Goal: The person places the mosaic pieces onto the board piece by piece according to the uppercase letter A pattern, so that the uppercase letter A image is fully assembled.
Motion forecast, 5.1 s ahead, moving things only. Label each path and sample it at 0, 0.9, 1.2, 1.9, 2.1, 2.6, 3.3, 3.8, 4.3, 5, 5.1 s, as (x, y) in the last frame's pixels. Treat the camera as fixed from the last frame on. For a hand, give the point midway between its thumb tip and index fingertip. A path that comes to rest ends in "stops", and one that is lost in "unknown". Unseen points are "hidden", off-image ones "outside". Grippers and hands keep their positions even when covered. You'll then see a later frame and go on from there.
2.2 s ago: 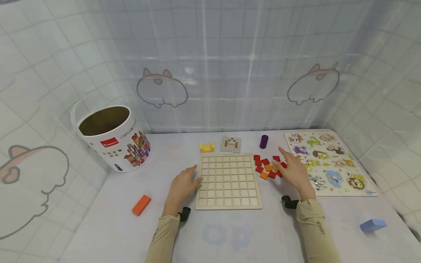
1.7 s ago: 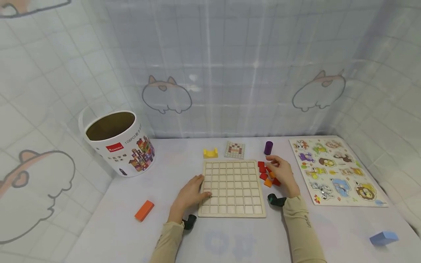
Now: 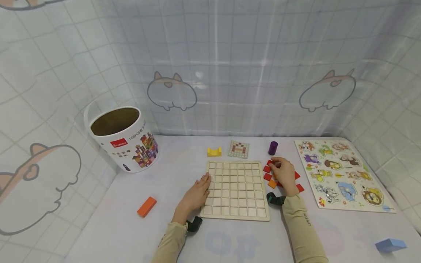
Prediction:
red square mosaic tile: (270, 163) (270, 162) (266, 159) (249, 154) (241, 156) (235, 164) stops
right hand: (266, 162) (268, 162) (264, 159) (246, 154) (239, 156) (230, 164) (229, 165) (244, 158) (274, 157) (283, 163) (282, 164)

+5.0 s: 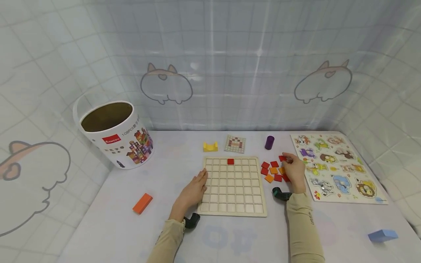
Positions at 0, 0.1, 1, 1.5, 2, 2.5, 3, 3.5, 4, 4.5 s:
red square mosaic tile: (282, 158) (281, 158) (276, 160) (277, 158) (276, 156) (266, 151) (247, 150) (227, 159) (224, 166) (223, 168)
right hand: (280, 158) (279, 159) (274, 158) (274, 157) (274, 156) (262, 152) (244, 153) (223, 161) (219, 168) (218, 169)

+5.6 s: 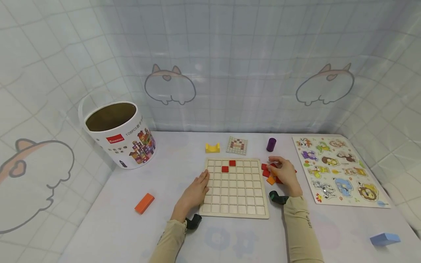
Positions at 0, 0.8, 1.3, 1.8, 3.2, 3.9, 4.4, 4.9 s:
red square mosaic tile: (264, 167) (265, 165) (265, 164) (264, 161) (239, 168) stops
right hand: (264, 163) (263, 164) (262, 164) (262, 161) (234, 168) (236, 169) (266, 159) (269, 163)

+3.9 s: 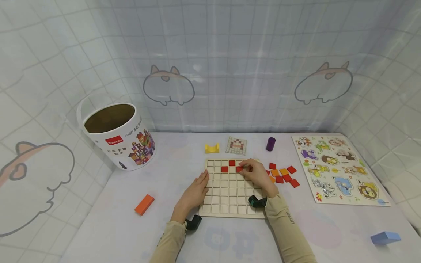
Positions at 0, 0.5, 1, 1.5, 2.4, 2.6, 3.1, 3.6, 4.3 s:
red square mosaic tile: (273, 166) (273, 166) (272, 165) (273, 162) (275, 159) (273, 158) (247, 157) (221, 168) (216, 175)
right hand: (235, 169) (266, 159) (268, 163) (270, 163) (272, 159) (269, 158) (242, 158) (216, 169) (211, 177)

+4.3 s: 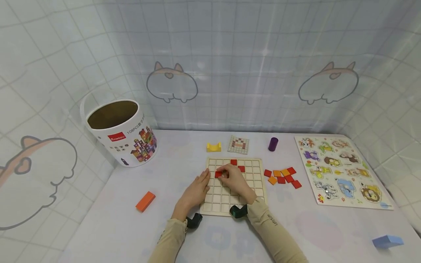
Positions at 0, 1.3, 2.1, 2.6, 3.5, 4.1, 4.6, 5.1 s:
red square mosaic tile: (268, 173) (268, 173) (268, 173) (267, 172) (267, 169) (264, 162) (246, 163) (229, 170)
right hand: (212, 175) (241, 160) (266, 170) (265, 171) (263, 169) (261, 163) (242, 163) (224, 171)

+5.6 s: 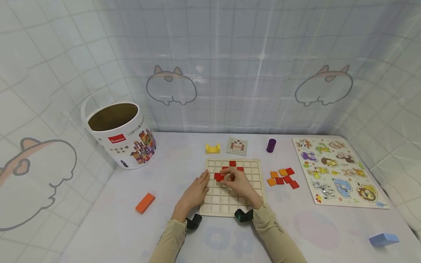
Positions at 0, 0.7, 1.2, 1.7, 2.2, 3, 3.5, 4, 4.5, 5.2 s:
red square mosaic tile: (294, 185) (294, 185) (294, 185) (294, 185) (294, 185) (295, 184) (295, 183) (292, 180) (293, 178) (281, 169)
right hand: (215, 179) (211, 184) (211, 183) (212, 180) (239, 164) (281, 166) (289, 181) (287, 180) (289, 178) (277, 168)

